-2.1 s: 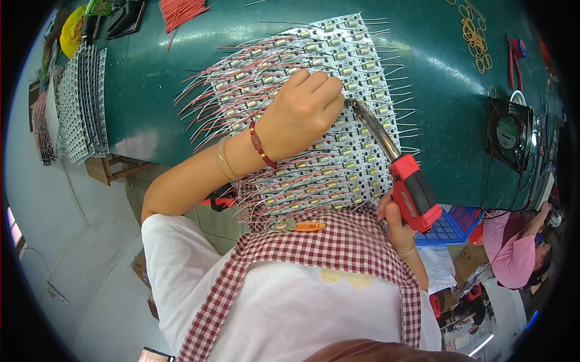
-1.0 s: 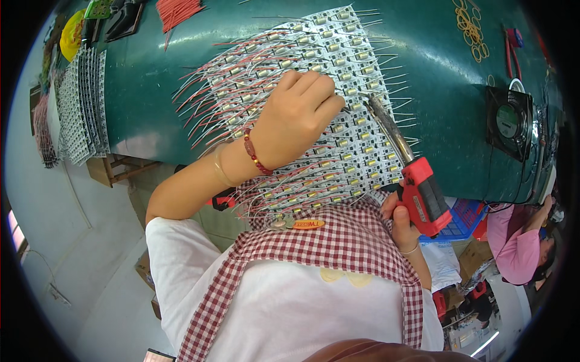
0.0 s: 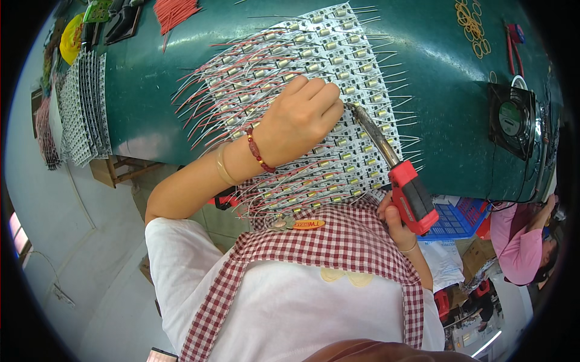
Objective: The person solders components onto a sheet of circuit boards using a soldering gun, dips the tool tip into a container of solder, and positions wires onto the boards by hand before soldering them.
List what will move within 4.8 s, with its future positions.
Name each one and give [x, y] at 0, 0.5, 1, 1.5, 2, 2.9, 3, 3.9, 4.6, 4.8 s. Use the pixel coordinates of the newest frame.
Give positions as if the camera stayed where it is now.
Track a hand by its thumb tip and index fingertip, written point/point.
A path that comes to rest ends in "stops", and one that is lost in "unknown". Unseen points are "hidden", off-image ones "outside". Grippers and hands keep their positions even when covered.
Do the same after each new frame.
red soldering gun: [408, 187] [404, 190] [411, 192] [413, 192] [406, 188] [413, 189] [413, 189] [419, 198] [410, 196] [407, 197]
left hand: [327, 116]/[337, 104] [328, 118]/[337, 106] [327, 118]/[335, 107] [327, 116]/[335, 107] [327, 115]/[334, 106] [327, 114]/[334, 105] [327, 114]/[334, 105] [318, 128]/[341, 115] [330, 127]/[344, 116] [330, 128]/[345, 115]
right hand: [379, 207]/[380, 201] [377, 208]/[379, 198] [380, 209]/[382, 204] [376, 209]/[381, 198] [376, 208]/[380, 196] [378, 206]/[382, 194] [379, 206]/[383, 193] [389, 214]/[388, 208] [382, 214]/[382, 210] [379, 214]/[380, 209]

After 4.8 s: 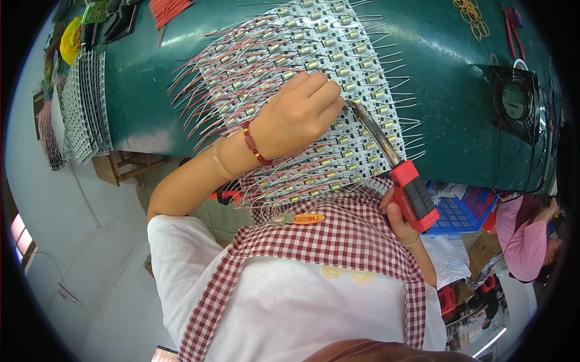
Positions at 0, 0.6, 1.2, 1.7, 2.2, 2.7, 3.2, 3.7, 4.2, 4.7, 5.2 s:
red soldering gun: [410, 186] [420, 192] [413, 199] [413, 198] [418, 198] [407, 190] [487, 227] [537, 179] [524, 219] [387, 123] [360, 137]
left hand: [326, 114]/[341, 100] [328, 113]/[342, 101] [328, 128]/[343, 116] [327, 128]/[341, 114] [327, 125]/[339, 113] [322, 122]/[333, 109] [319, 122]/[333, 108] [309, 111]/[317, 108] [331, 125]/[334, 124] [350, 149]/[347, 151] [331, 153]/[332, 152]
right hand: [381, 204]/[382, 200] [387, 208]/[387, 205] [383, 212]/[386, 211] [382, 213]/[385, 211] [385, 213]/[386, 212] [377, 209]/[381, 204] [463, 238]/[470, 194] [532, 177]/[529, 165] [511, 208]/[514, 187] [362, 160]/[383, 128] [349, 172]/[376, 136]

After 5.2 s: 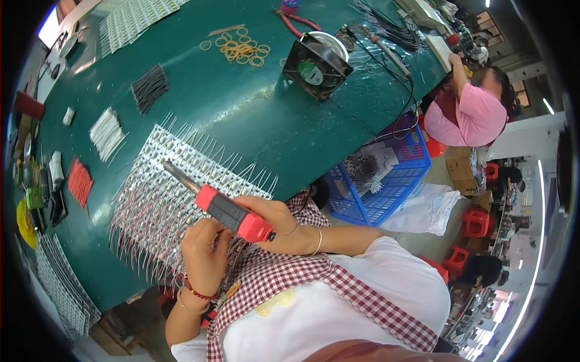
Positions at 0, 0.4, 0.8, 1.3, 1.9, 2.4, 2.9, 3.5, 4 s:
red soldering gun: [224, 208] [267, 183] [320, 179] [328, 204] [328, 205] [329, 206] [327, 207] [328, 207] [338, 211]
left hand: [225, 231]/[223, 230] [243, 233]/[242, 226] [214, 223]/[215, 213] [221, 220]/[221, 206] stops
right hand: [241, 234]/[230, 200] [255, 223]/[251, 202] [317, 209]/[303, 189] [317, 235]/[313, 218] [317, 237]/[318, 231] [316, 238]/[317, 231] [317, 239]/[318, 233] [315, 238]/[319, 236] [326, 243]/[328, 237]

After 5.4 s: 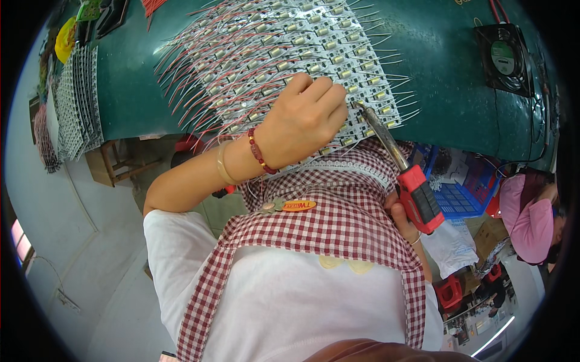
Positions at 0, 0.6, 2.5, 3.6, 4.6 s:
red soldering gun: [416, 191] [418, 198] [422, 191] [425, 203] [429, 207]
left hand: [331, 116]/[341, 103] [333, 129]/[345, 117] unknown
right hand: [384, 205]/[388, 199] [386, 214]/[389, 207] [398, 213]/[397, 190] [401, 223]/[399, 204] [401, 223]/[403, 201]

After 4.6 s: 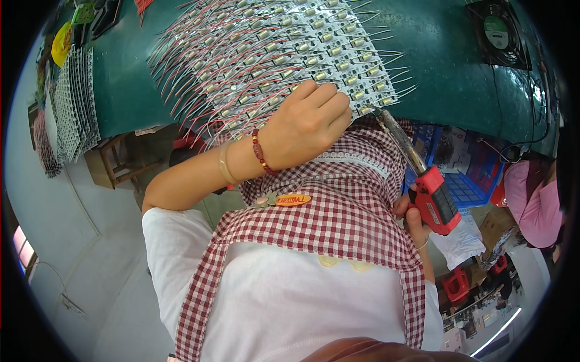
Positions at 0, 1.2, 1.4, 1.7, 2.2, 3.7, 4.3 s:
red soldering gun: [433, 193] [463, 147] [463, 117] [471, 99] [499, 107] [514, 110] [518, 107]
metal bowl of solder scraps: hidden hidden hidden hidden [515, 20] [511, 41] [515, 45]
left hand: [337, 122]/[345, 113] [334, 122]/[344, 112] [320, 126]/[330, 115] [266, 61]/[263, 59] outside [509, 19]/[503, 12] [514, 21]/[508, 13]
right hand: [405, 211]/[406, 188] [460, 173]/[436, 146] [468, 141]/[442, 122] [475, 122]/[449, 102] [500, 133]/[478, 101] [518, 127]/[527, 108] [516, 122]/[529, 107]

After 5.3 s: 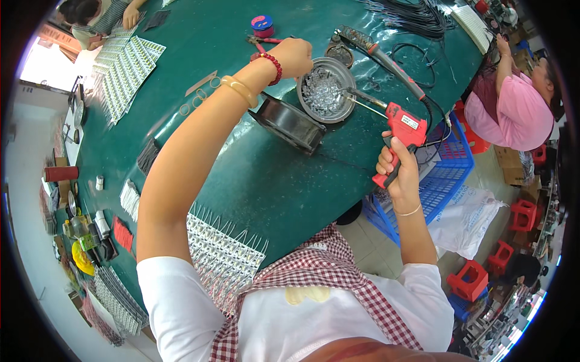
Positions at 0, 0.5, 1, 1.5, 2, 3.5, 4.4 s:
red soldering gun: [403, 125] [400, 125] [395, 126] [406, 126] [399, 133] [451, 167] [311, 226]
metal bowl of solder scraps: [326, 91] [328, 89] [328, 90] [328, 89] [330, 89] [337, 96] [337, 96]
left hand: [309, 64]/[301, 66] [309, 63]/[301, 65] [311, 63]/[304, 65] [309, 64]/[303, 66] [312, 62]/[305, 63] [258, 58]/[243, 66] [240, 281]/[245, 265]
right hand: [394, 137]/[385, 134] [390, 138]/[382, 134] [386, 141]/[378, 137] [395, 138]/[387, 134] [381, 153]/[386, 144] [431, 179]/[429, 155] [302, 246]/[282, 225]

